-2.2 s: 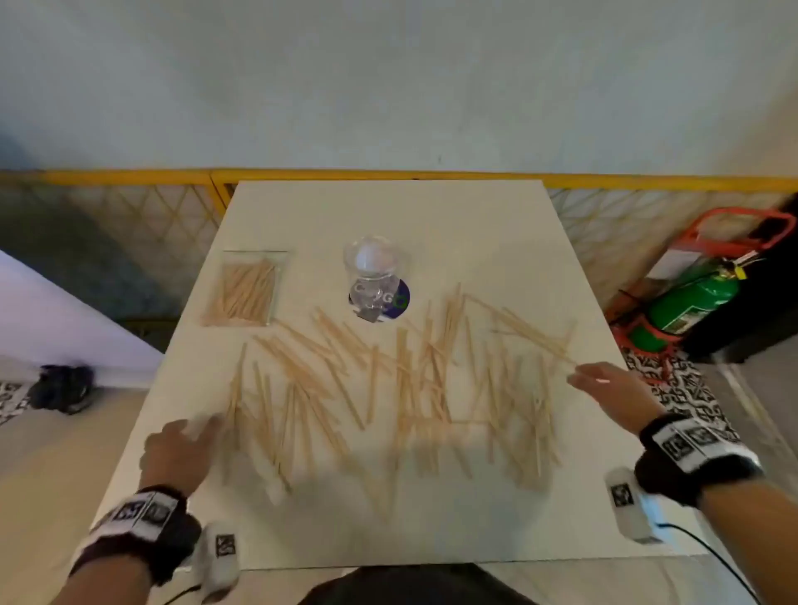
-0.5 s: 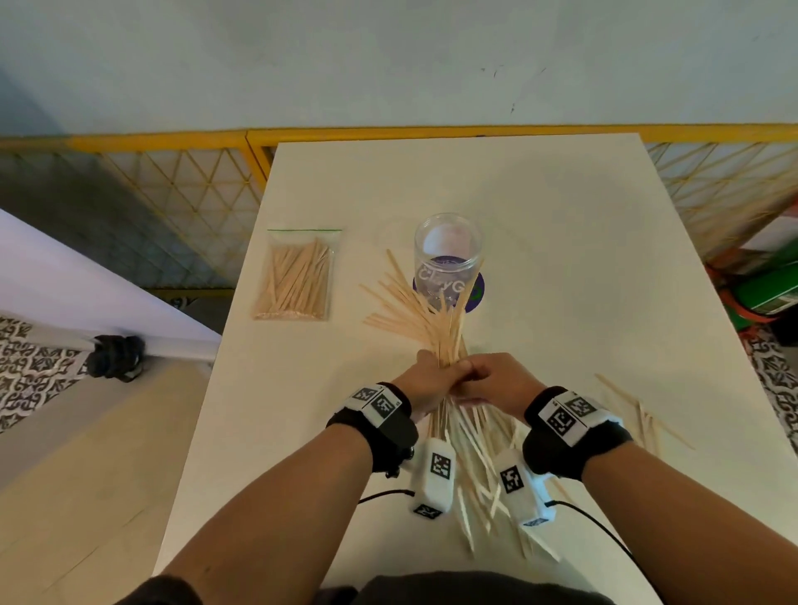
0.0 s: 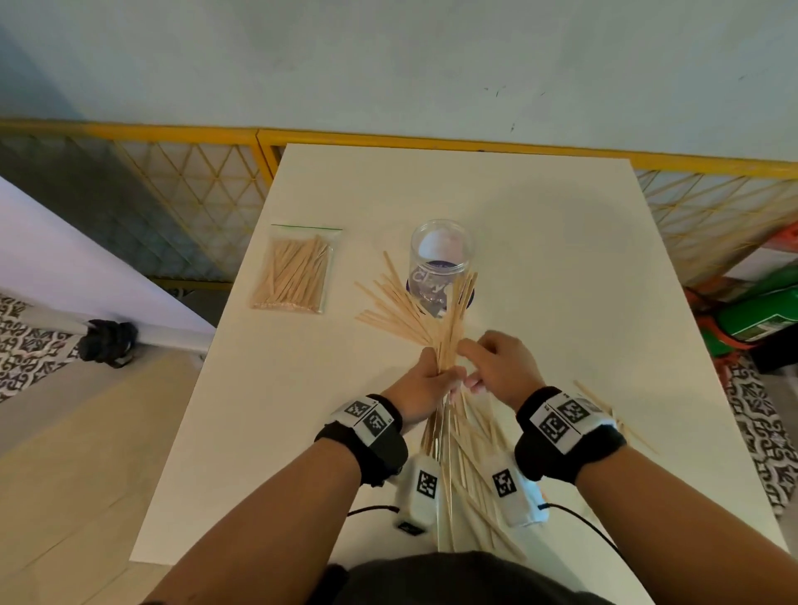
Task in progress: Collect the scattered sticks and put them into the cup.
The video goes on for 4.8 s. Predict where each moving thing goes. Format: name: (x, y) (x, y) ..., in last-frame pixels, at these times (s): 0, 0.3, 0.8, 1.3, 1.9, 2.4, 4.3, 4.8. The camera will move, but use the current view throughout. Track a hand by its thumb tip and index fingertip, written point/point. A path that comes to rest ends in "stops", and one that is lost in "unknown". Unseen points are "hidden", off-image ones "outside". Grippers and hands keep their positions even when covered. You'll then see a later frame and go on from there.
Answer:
first bunch of wooden sticks: (446, 355) (459, 347) (458, 339) (459, 326) hidden hidden (438, 261) (438, 261)
second bunch of wooden sticks: (471, 468) (471, 468) (471, 468) (471, 468) (471, 468) (471, 468) (471, 468) (455, 423)
left hand: (464, 367)/(457, 369) (477, 361)/(471, 354) (485, 334)/(479, 344) (489, 307)/(485, 311) unknown
right hand: (458, 343)/(468, 361) (481, 246)/(498, 235) (454, 267)/(456, 284) (446, 233)/(431, 260) unknown

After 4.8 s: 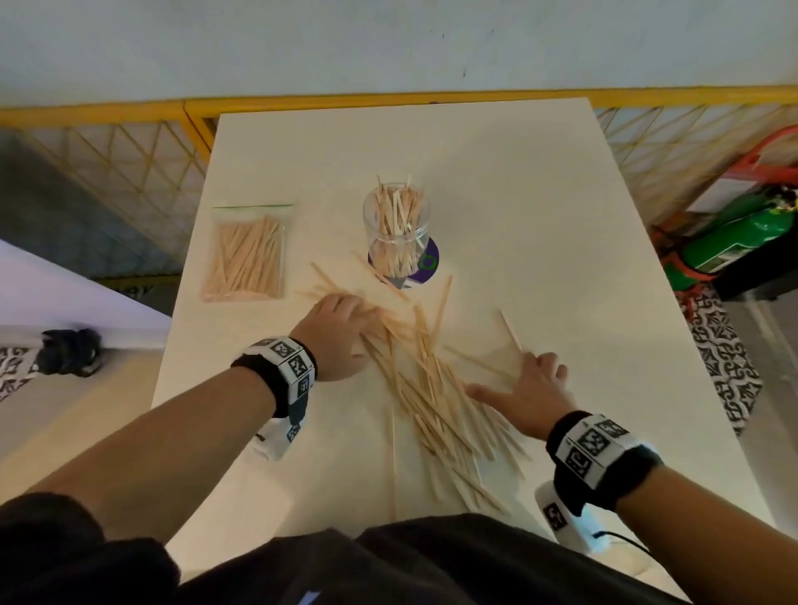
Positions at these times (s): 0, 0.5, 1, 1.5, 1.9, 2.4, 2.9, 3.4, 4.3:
second bunch of wooden sticks: (430, 393) (433, 381) (427, 370) (433, 368) (400, 374) (392, 379) (390, 383) (388, 390) (391, 391)
left hand: (365, 356)/(376, 309) (376, 382)/(383, 361) (401, 362)/(410, 348) (396, 329)/(399, 326) (355, 313)/(341, 295) (348, 345)/(350, 350) (367, 397)/(369, 374) (409, 444)/(395, 436) (347, 438)/(353, 402)
right hand: (463, 386)/(524, 361) (448, 416)/(450, 379) (454, 381)/(444, 349) (496, 404)/(487, 372) (438, 374)/(444, 310) (434, 398)/(420, 360) (417, 396)/(392, 337) (427, 396)/(411, 364) (420, 389)/(418, 370)

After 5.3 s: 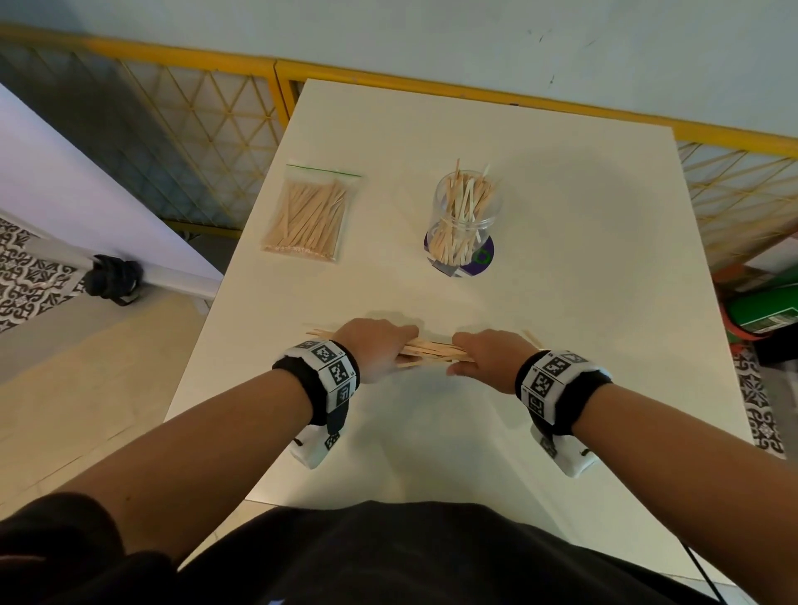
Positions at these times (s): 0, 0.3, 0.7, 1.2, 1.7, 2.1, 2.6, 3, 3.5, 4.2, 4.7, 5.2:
second bunch of wooden sticks: (431, 352) (430, 339) (570, 295) (729, 323) (749, 330) (670, 292) (641, 20) (545, 73) (559, 80) (571, 82) (594, 50) (588, 40)
small bunch of wooden sticks: hidden hidden (424, 306) (532, 325) (556, 367) (522, 270) (456, 39) (462, 124) (469, 132) (462, 150) hidden hidden
left hand: (421, 358)/(405, 344) (416, 346)/(394, 338) (436, 320)/(413, 319) (545, 336)/(516, 330) (563, 367)/(552, 356) (523, 279)/(523, 273) (475, 9)/(473, 6) (478, 131)/(470, 134) (483, 124)/(480, 136) (474, 142)/(474, 109) (525, 157)/(487, 178) (551, 186)/(548, 197)
right hand: (445, 366)/(459, 355) (446, 353)/(467, 346) (542, 314)/(575, 325) (692, 327)/(722, 361) (714, 300)/(738, 337) (634, 268)/(659, 298) outside/(613, 56) (522, 58)/(530, 90) (533, 71)/(548, 106) (544, 68)/(555, 107) (564, 33)/(566, 82) (552, 42)/(535, 91)

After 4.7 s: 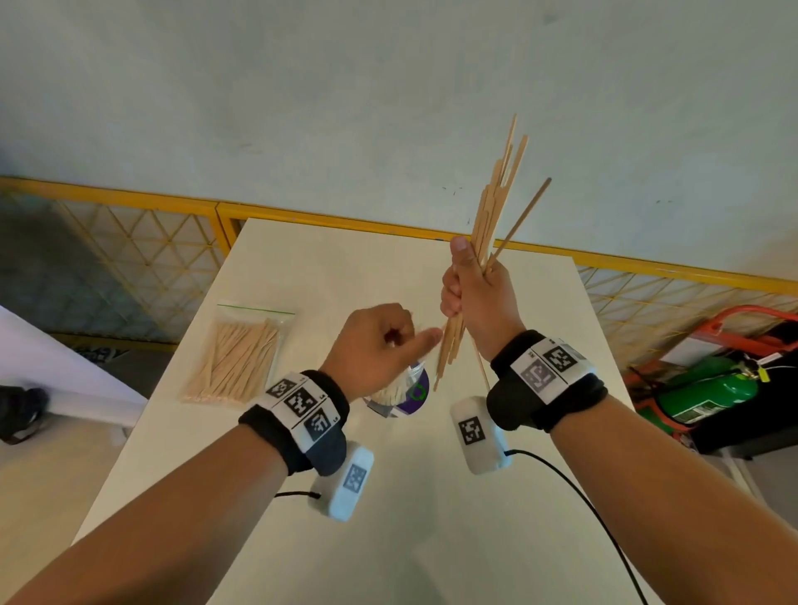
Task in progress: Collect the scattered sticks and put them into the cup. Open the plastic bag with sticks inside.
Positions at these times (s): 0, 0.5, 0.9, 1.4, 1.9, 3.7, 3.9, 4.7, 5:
clear zip bag: (238, 355) (238, 355) (238, 355) (238, 355) (238, 355) hidden hidden (461, 448) (443, 456)
second bunch of wooden sticks: (478, 256) (472, 248) (464, 250) (415, 307) (405, 332) hidden hidden hidden hidden
thick bundle of wooden sticks: (238, 359) (238, 359) (238, 359) (238, 359) (238, 359) hidden hidden (454, 460) (441, 479)
left hand: (435, 330)/(402, 348) (461, 360)/(459, 370) (371, 294)/(376, 296) (387, 330)/(375, 338) (383, 328)/(387, 289) unknown
right hand: (454, 235)/(461, 273) (445, 242)/(436, 277) (450, 227)/(435, 266) (390, 307)/(398, 316) (389, 324)/(399, 338) unknown

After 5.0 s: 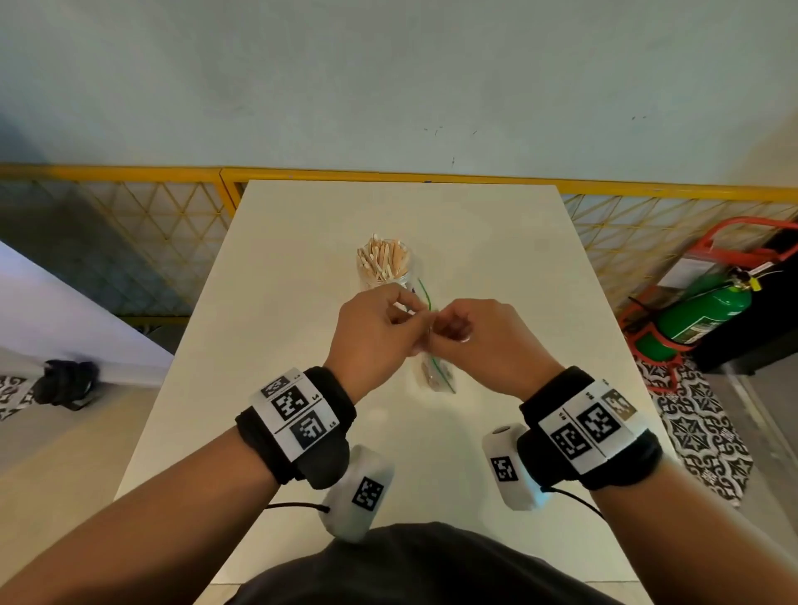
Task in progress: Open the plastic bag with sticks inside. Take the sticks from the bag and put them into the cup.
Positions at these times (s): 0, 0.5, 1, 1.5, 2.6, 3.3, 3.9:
clear zip bag: (433, 347) (423, 352) (426, 346) (421, 347) (392, 355) (389, 334) (371, 361)
thick bundle of wooden sticks: (433, 364) (422, 362) (425, 361) (419, 360) (388, 365) (384, 339) (368, 361)
left hand: (429, 312)/(429, 317) (418, 304)/(417, 327) (421, 308)/(429, 320) (420, 316)/(422, 316) (379, 324)/(369, 307) (406, 368)/(395, 324) (400, 363)/(397, 329)
right hand: (416, 338)/(432, 338) (429, 325)/(444, 350) (432, 321)/(423, 332) (431, 318)/(420, 327) (409, 347)/(416, 306) (417, 308)/(387, 291) (366, 330)/(372, 327)

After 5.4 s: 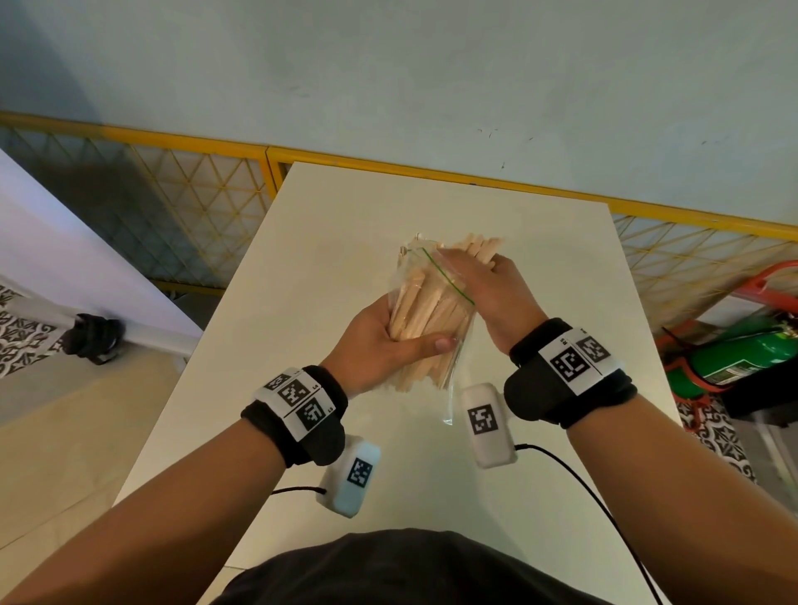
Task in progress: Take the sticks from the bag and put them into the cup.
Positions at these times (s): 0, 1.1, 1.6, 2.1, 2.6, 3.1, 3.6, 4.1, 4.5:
clear zip bag: (426, 327) (422, 329) (419, 320) (418, 315) (416, 321) (418, 308) (413, 308) (407, 297) (397, 307)
thick bundle of wooden sticks: (439, 309) (431, 308) (437, 289) (437, 281) (435, 269) (469, 214) (474, 200) (492, 177) (490, 152)
left hand: (451, 340)/(437, 307) (453, 352)/(449, 292) (443, 356)/(442, 309) (443, 350)/(435, 306) (453, 329)/(443, 291) (443, 335)/(435, 297) (432, 329)/(434, 298) (426, 314)/(426, 285) (410, 309)/(414, 298)
right hand: (434, 252)/(427, 265) (413, 247)/(421, 268) (425, 228)/(436, 254) (418, 240)/(427, 243) (402, 258)/(403, 258) (446, 166)/(440, 204) (452, 144)/(444, 175) (474, 110)/(464, 144) (477, 82)/(463, 121)

